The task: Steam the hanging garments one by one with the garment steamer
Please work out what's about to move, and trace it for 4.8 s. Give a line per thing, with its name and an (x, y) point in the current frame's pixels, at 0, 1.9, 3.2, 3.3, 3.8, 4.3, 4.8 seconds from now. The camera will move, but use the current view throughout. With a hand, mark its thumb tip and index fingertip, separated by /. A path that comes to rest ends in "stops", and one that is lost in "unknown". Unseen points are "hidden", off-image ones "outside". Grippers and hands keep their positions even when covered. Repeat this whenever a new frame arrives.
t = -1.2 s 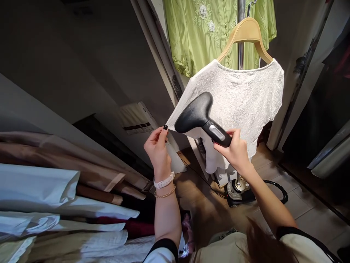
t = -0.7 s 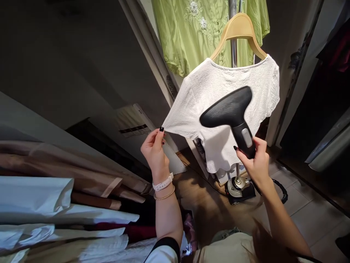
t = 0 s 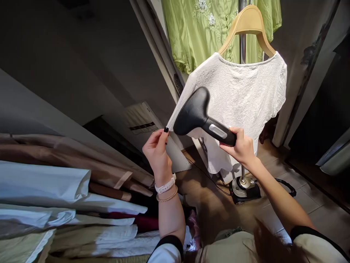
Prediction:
black garment steamer head: (199, 117) (286, 126) (215, 105) (215, 96) (215, 90) (207, 99) (212, 103)
right hand: (220, 141)/(228, 130) (284, 154)/(304, 150) (239, 125)/(244, 114) (235, 123)/(241, 112) (231, 123)/(236, 114) (230, 125)/(235, 115) (231, 128)/(240, 116)

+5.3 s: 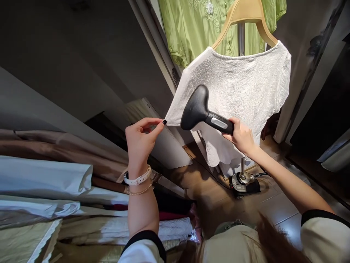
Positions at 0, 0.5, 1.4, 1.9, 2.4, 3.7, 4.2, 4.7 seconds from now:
black garment steamer head: (201, 113) (201, 118) (212, 120) (240, 133) (267, 94) (225, 108) (229, 113) (233, 126)
white short-sleeved top on wooden hanger: (234, 99) (233, 99) (233, 100) (232, 100) (229, 102) (241, 95) (246, 96) (240, 98)
left hand: (163, 123)/(164, 122) (161, 121)/(163, 120) (166, 120)/(166, 119) (171, 118)/(171, 117) (200, 135)/(190, 127) (225, 166)/(223, 165) (229, 169)/(227, 167) (229, 171)/(227, 170)
right hand: (223, 131)/(229, 119) (223, 135)/(224, 125) (227, 143)/(229, 135) (242, 156)/(253, 150) (257, 126)/(266, 119) (250, 112)/(248, 98) (254, 118)/(251, 107) (257, 128)/(253, 118)

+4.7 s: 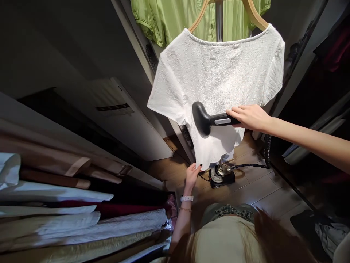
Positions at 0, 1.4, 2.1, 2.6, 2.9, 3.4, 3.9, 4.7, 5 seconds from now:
black garment steamer head: (207, 120) (207, 129) (197, 115) (200, 119) (199, 141) (197, 77) (213, 56) (228, 112) (233, 122)
white short-sleeved top on wooden hanger: (219, 91) (218, 92) (212, 92) (214, 86) (213, 89) (217, 91) (219, 93) (222, 95) (212, 98)
left hand: (202, 164)/(201, 163) (201, 174)/(200, 172) (196, 170)/(195, 169) (196, 170)/(195, 168) (192, 168)/(192, 167) (189, 165)/(188, 164) unknown
right hand: (230, 123)/(227, 113) (231, 134)/(227, 125) (224, 122)/(220, 110) (221, 134)/(220, 123) (218, 146)/(214, 140) (222, 95)/(224, 79) (241, 77)/(241, 58) (245, 127)/(245, 120) (239, 141)/(242, 136)

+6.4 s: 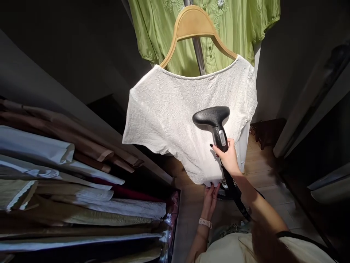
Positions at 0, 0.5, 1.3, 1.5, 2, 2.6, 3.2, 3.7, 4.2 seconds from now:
black garment steamer head: (215, 123) (215, 118) (214, 108) (212, 109) (204, 124) (204, 115) (202, 116) (211, 118) (215, 103)
white short-sleeved top on wooden hanger: (198, 121) (195, 123) (190, 125) (190, 125) (185, 126) (186, 125) (186, 125) (187, 125) (184, 126)
left hand: (214, 184)/(211, 182) (213, 187)/(210, 184) (210, 188)/(208, 186) (206, 189)/(204, 186) (197, 189)/(195, 185) (200, 188)/(197, 184) (202, 190)/(198, 186) (199, 189)/(195, 186) (199, 188)/(197, 185)

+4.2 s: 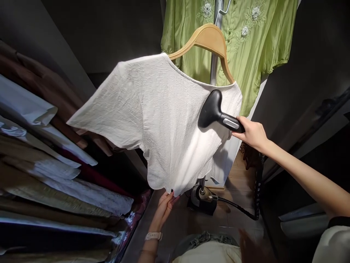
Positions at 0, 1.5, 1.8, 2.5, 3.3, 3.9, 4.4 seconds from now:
black garment steamer head: (215, 113) (251, 98) (247, 99) (239, 113) (240, 125) (234, 148) (238, 135)
white short-sleeved top on wooden hanger: (179, 126) (194, 118) (185, 120) (179, 129) (190, 123) (191, 117) (195, 115)
left hand: (175, 192)/(174, 188) (240, 152)/(238, 151) (237, 161)/(236, 159) (227, 181)/(224, 183) (234, 182)/(228, 180) stops
right hand: (232, 134)/(233, 123) (271, 113)/(271, 99) (268, 113)/(269, 99) (260, 126)/(258, 115) (261, 138)/(260, 126) (255, 156)/(251, 146) (257, 148)/(255, 137)

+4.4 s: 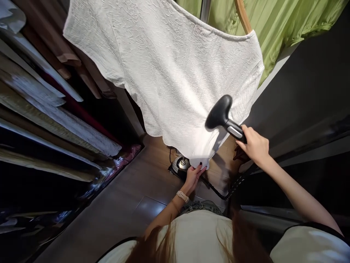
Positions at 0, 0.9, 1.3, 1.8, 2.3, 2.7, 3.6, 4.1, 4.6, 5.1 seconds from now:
black garment steamer head: (223, 118) (226, 106) (204, 139) (212, 110) (206, 120) (220, 102) (193, 116) (188, 121) (189, 118) (186, 132)
white short-sleeved top on wooden hanger: (185, 80) (190, 75) (185, 76) (192, 75) (202, 77) (203, 72) (173, 83) (165, 90) (164, 93) (164, 94)
left hand: (202, 164)/(201, 163) (205, 166)/(202, 163) (202, 163)/(201, 163) (205, 165)/(204, 164) (208, 165)/(206, 164) (196, 154)/(194, 151) (180, 160)/(178, 163) (173, 167)/(173, 168) (169, 170)/(169, 172) (166, 171)/(168, 172)
right hand: (237, 139)/(240, 127) (238, 131)/(244, 117) (221, 153)/(220, 143) (225, 133)/(230, 120) (221, 138)/(225, 130) (230, 130)/(237, 119) (212, 133)/(213, 119) (208, 136)/(209, 123) (207, 140)/(208, 126) (205, 148)/(206, 136)

